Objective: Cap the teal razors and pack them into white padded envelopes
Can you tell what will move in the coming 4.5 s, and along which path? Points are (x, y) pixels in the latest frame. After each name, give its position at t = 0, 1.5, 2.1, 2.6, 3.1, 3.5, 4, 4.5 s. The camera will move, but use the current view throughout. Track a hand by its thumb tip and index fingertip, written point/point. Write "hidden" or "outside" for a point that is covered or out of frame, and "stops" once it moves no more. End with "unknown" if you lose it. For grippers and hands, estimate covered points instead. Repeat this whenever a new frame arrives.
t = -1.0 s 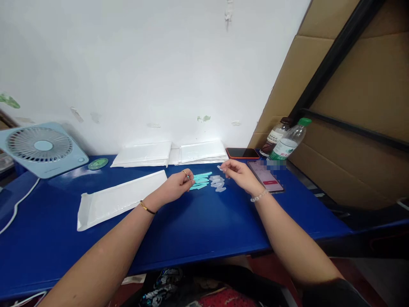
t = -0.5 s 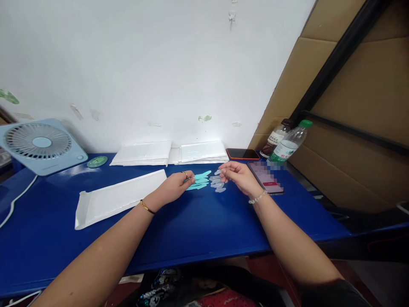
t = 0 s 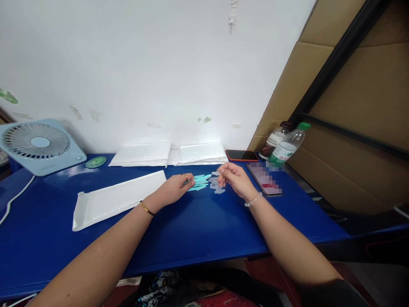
teal razor: (199, 178) (198, 209) stops
teal razor: hidden hidden hidden (197, 178) (199, 179) (200, 180) (203, 195) (198, 205)
left hand: (195, 182)/(190, 189) (197, 197)/(195, 196) (189, 185)/(186, 190) (189, 185)/(188, 188) (192, 184)/(190, 188) (193, 182)/(191, 188) (198, 194)/(195, 200) (188, 186)/(186, 187)
right hand: (221, 169)/(220, 172) (223, 193)/(222, 191) (220, 179)/(217, 179) (220, 175)/(218, 174) (214, 177)/(215, 179) (216, 175)/(217, 178) (211, 185)/(213, 188) (213, 182)/(212, 182)

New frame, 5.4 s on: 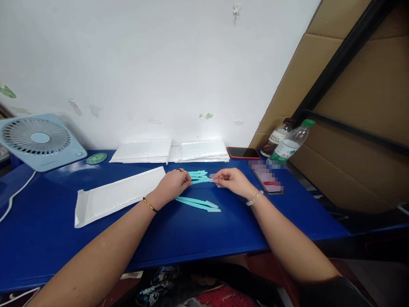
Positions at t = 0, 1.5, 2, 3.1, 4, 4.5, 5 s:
teal razor: (200, 181) (197, 198) stops
teal razor: hidden (199, 179) (202, 181) (199, 195) stops
teal razor: hidden hidden hidden (199, 183) (196, 191) stops
left hand: (190, 182)/(189, 185) (190, 178)/(188, 182) (192, 179)/(190, 184) (187, 183)/(186, 186) (185, 174)/(184, 170) (184, 171)/(183, 174) (187, 173)/(186, 176)
right hand: (214, 182)/(214, 180) (223, 188)/(223, 189) (219, 182)/(219, 183) (216, 182)/(218, 185) (221, 176)/(219, 177) (219, 180)/(218, 180) (216, 175)/(216, 176)

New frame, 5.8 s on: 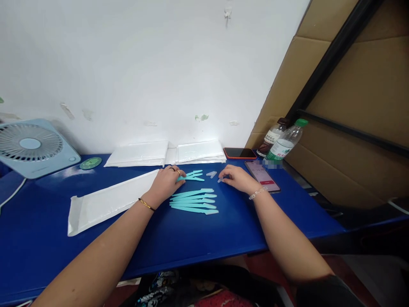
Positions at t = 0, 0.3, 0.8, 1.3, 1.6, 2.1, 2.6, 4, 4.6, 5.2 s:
teal razor: hidden hidden hidden (196, 179) (194, 181) (195, 182) (196, 183) (193, 187) (193, 187) hidden
left hand: (184, 180)/(184, 178) (184, 181)/(183, 181) (188, 183)/(186, 183) (190, 183)/(188, 182) (185, 182)/(182, 183) (184, 182)/(182, 183) (185, 182)/(183, 184) (180, 179)/(178, 181) (185, 182)/(183, 183) (196, 209)/(195, 203)
right hand: (225, 179)/(221, 179) (222, 183)/(221, 182) (211, 183)/(212, 182) (216, 177)/(212, 176) (218, 177)/(217, 178) (214, 181)/(213, 182) (213, 180)/(212, 183) (210, 179)/(205, 177) (206, 180)/(206, 180) (199, 213)/(199, 201)

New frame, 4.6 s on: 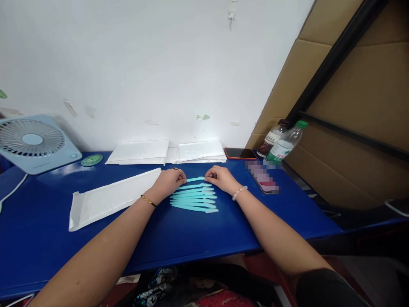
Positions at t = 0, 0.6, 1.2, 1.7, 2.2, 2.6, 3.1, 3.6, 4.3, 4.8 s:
white padded envelope: (115, 197) (115, 197) (115, 197) (115, 197) (155, 225) (156, 226) (154, 227) (158, 223) (183, 228) (180, 214)
bunch of teal razors: (194, 199) (200, 202) (206, 206) (231, 197) (240, 197) (252, 211) (247, 207) (217, 197) (241, 170) (229, 160)
left hand: (185, 181)/(183, 182) (196, 208)/(195, 202) (207, 216)/(205, 210) (184, 217)/(178, 192) (175, 226)/(166, 203) (124, 279)/(164, 208) (177, 254)/(187, 200) (179, 229)/(187, 206) (195, 235)/(208, 186) (199, 210)/(196, 165)
right hand: (206, 180)/(206, 179) (199, 211)/(199, 199) (215, 223)/(202, 206) (223, 197)/(216, 199) (227, 204)/(227, 199) (253, 199)/(249, 214) (245, 199)/(241, 208) (213, 191)/(211, 201) (233, 163)/(229, 173) (206, 170)/(205, 175)

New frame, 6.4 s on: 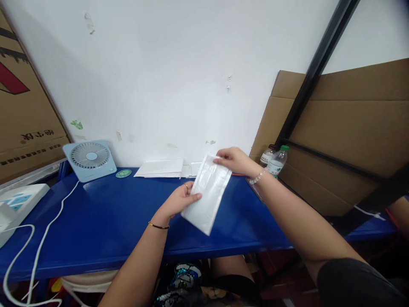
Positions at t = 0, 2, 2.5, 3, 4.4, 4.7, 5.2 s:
white padded envelope: (207, 194) (212, 165) stops
white padded envelope: (160, 168) (160, 168) (160, 168) (161, 166) (196, 166) (177, 173) (147, 170)
bunch of teal razors: hidden hidden hidden hidden (217, 184) (213, 184) (208, 193)
right hand: (214, 162)/(223, 164) (236, 172)/(236, 166) (220, 172)/(218, 169) (177, 166)/(176, 167) (216, 174)/(213, 180) (214, 176)/(219, 186) (214, 181)/(218, 188)

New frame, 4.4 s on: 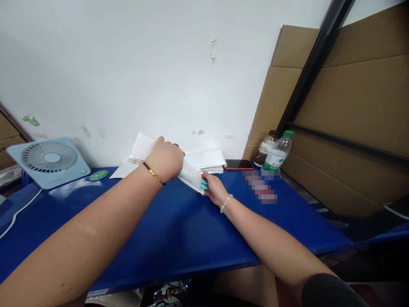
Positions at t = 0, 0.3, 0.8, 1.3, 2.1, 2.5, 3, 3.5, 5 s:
white padded envelope: (173, 164) (150, 174) (108, 173) (84, 200) (88, 210) stops
bunch of teal razors: (204, 183) (199, 184) (195, 195) (191, 198) (195, 206) stops
left hand: (179, 174)/(181, 164) (153, 182)/(162, 171) (111, 181)/(133, 169) (118, 206)/(124, 178) (186, 180)/(184, 181) (185, 183)/(183, 185) (191, 199)/(188, 199) (191, 190)/(187, 192) (190, 187)/(190, 181)
right hand: (204, 171)/(201, 179) (202, 173)/(208, 185) (202, 179)/(208, 187) (199, 184)/(205, 188) (206, 180)/(204, 179) (209, 180)/(210, 181) (207, 189)/(207, 189) (205, 188)/(207, 189) (215, 197)/(216, 194)

